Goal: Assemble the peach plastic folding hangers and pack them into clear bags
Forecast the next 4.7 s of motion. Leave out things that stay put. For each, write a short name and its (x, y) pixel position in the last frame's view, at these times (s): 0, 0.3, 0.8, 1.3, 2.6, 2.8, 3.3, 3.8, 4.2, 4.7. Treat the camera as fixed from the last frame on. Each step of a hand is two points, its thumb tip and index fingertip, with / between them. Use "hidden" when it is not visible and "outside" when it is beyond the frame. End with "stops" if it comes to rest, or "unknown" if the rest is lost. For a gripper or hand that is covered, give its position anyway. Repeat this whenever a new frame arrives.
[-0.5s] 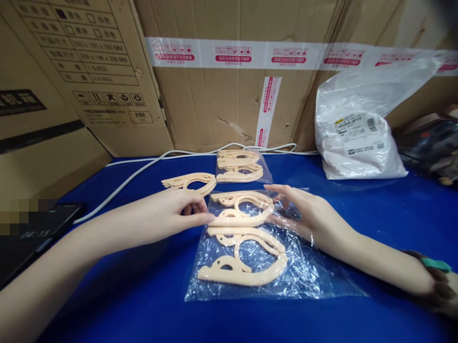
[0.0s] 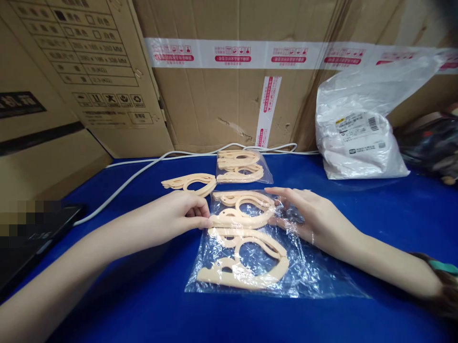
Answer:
peach folding hanger: (192, 182) (192, 182) (192, 187) (221, 185) (332, 247) (303, 249) (278, 260) (259, 261) (252, 261) (251, 260)
left hand: (217, 220)/(207, 226) (213, 203)/(199, 215) (197, 199)/(187, 172) (216, 204)/(218, 168) (207, 274)/(192, 284) (211, 274)/(196, 286) (204, 282)/(195, 289) (201, 287)/(195, 291) (203, 283)/(194, 290) (199, 289)/(187, 284)
right hand: (271, 219)/(265, 192) (275, 217)/(267, 193) (294, 209)/(281, 207) (300, 211)/(288, 183) (340, 265)/(320, 209) (323, 277)/(293, 218) (319, 274)/(291, 218) (299, 276)/(274, 225) (292, 268)/(268, 212) (293, 268)/(269, 217)

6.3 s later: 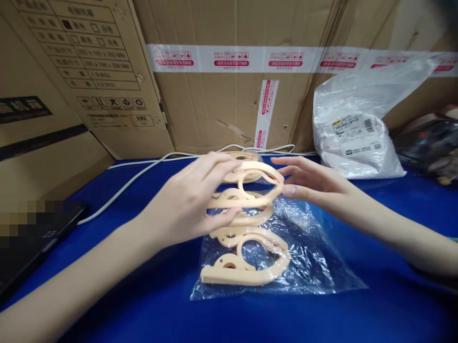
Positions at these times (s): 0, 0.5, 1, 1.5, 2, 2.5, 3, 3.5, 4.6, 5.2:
peach folding hanger: (247, 185) (252, 205) (254, 207) (253, 211) (256, 216) (259, 216) (266, 212) (260, 213) (294, 230) (258, 228)
left hand: (236, 203)/(243, 165) (243, 231)/(248, 181) (242, 236)/(249, 181) (247, 246)/(250, 179) (243, 243)/(254, 189) (253, 238)/(259, 189) (265, 222)/(249, 177) (263, 223)/(258, 232) (212, 206)/(218, 193) (209, 210)/(218, 194)
right hand: (282, 189)/(269, 164) (278, 203)/(268, 183) (278, 208)/(269, 185) (275, 213)/(264, 191) (274, 217)/(262, 196) (269, 247)/(258, 191) (274, 240)/(261, 193) (271, 238)/(260, 188) (309, 254)/(279, 193) (290, 239)/(273, 186)

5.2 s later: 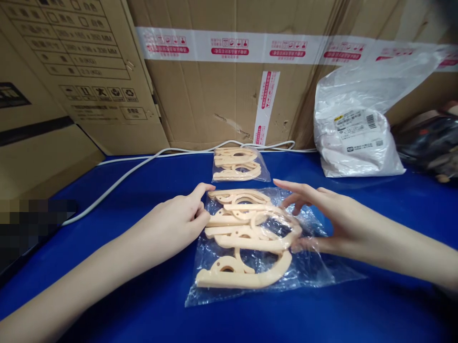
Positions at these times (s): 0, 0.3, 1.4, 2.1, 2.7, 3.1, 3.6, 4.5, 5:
clear plastic bag: (262, 246) (262, 247) (279, 243) (258, 230) (252, 231) (259, 245) (272, 155) (240, 153) (240, 153)
bunch of peach folding hangers: hidden hidden (244, 220) (243, 218) (246, 226) (253, 244) (269, 153) (237, 152) (238, 152)
left hand: (205, 210)/(214, 193) (202, 207)/(214, 192) (302, 278)/(305, 232) (304, 263)/(305, 265) (302, 289)/(300, 281) (311, 313)/(306, 305) (348, 211)/(332, 209) (259, 178)/(265, 167) (251, 172)/(264, 164)
right hand: (292, 241)/(274, 184) (285, 236)/(269, 185) (294, 180)/(286, 165) (275, 228)/(254, 193) (272, 213)/(251, 201) (250, 196)/(255, 197) (264, 115)/(282, 131) (242, 143)/(244, 145) (241, 144)/(243, 140)

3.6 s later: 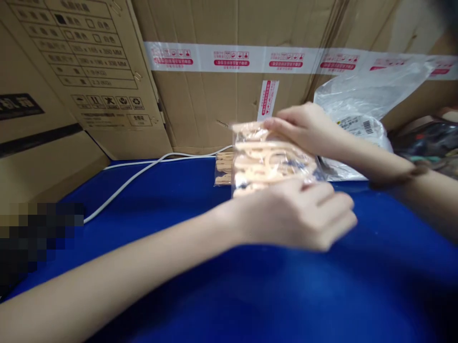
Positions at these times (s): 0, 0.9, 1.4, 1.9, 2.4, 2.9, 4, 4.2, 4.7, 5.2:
clear plastic bag: (273, 162) (242, 158) (242, 158) (243, 157) (246, 161) (246, 161) (246, 161) (246, 161) (245, 158) (247, 156)
bunch of peach folding hangers: (270, 160) (239, 157) (239, 157) (240, 156) (242, 160) (242, 160) (242, 160) (242, 160) (241, 158) (243, 155)
left hand: (344, 215)/(330, 213) (260, 182)/(266, 171) (253, 177)/(265, 168) (253, 175)/(265, 168) (254, 224)/(252, 189) (246, 240)/(244, 202) (248, 231)/(246, 199) (236, 175)/(231, 157) unknown
right hand: (265, 123)/(282, 138) (244, 148)/(245, 150) (243, 149)/(245, 145) (257, 133)/(256, 137) (266, 212)/(255, 199) (265, 233)/(251, 202) (267, 228)/(251, 203) (268, 173)/(253, 165) (257, 147)/(259, 150) (272, 155)/(264, 138)

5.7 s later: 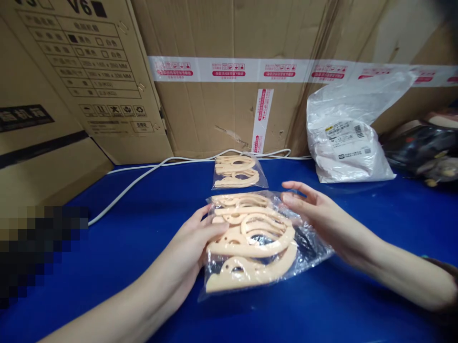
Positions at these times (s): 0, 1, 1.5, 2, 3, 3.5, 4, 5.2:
clear plastic bag: (261, 238) (260, 257) (167, 246) (188, 176) (281, 186) (391, 199) stops
bunch of peach folding hangers: (252, 238) (256, 254) (272, 243) (274, 248) stops
clear plastic bag: (240, 172) (240, 172) (240, 172) (240, 172) (240, 172) (241, 172) hidden (241, 211)
bunch of peach folding hangers: (236, 171) (236, 171) (236, 171) (236, 171) (236, 171) (238, 171) hidden (245, 209)
left hand: (232, 225)/(226, 203) (235, 224)/(226, 198) (148, 214)/(154, 190) (155, 166)/(161, 160) (224, 174)/(219, 168) (226, 166)/(222, 166) unknown
right hand: (279, 197)/(279, 186) (267, 243)/(251, 208) (272, 231)/(263, 210) (270, 226)/(286, 225) unknown

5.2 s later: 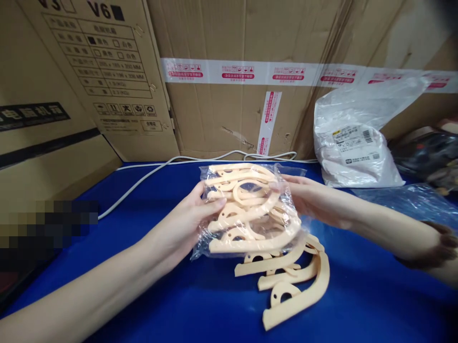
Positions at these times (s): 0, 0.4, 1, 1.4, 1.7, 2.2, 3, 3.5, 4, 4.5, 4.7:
clear plastic bag: (250, 212) (191, 231) (196, 217) (325, 268) (352, 221) (378, 172) stops
bunch of peach folding hangers: (252, 210) (264, 221) (266, 236) (263, 225) (263, 225) (259, 228) (262, 235) stops
peach folding hanger: (245, 203) (250, 210) (253, 222) (253, 222) (253, 222) (253, 222) (208, 229) (273, 152) (294, 168) (324, 149) (316, 155)
small peach hanger clip: hidden hidden hidden hidden hidden (203, 235) (182, 209) (228, 141) (243, 145) (212, 162) (210, 165)
left hand: (233, 203)/(230, 180) (188, 201)/(194, 190) (142, 179)/(154, 157) (289, 223)/(305, 224) outside (281, 295)/(306, 278) (203, 200)/(192, 217) (234, 125)/(219, 136) (253, 122)/(246, 137) (222, 149)/(220, 156) (220, 156)/(218, 156)
right hand: (267, 187)/(253, 184) (273, 208)/(266, 195) (273, 184)/(283, 195) (286, 182)/(285, 181) unknown

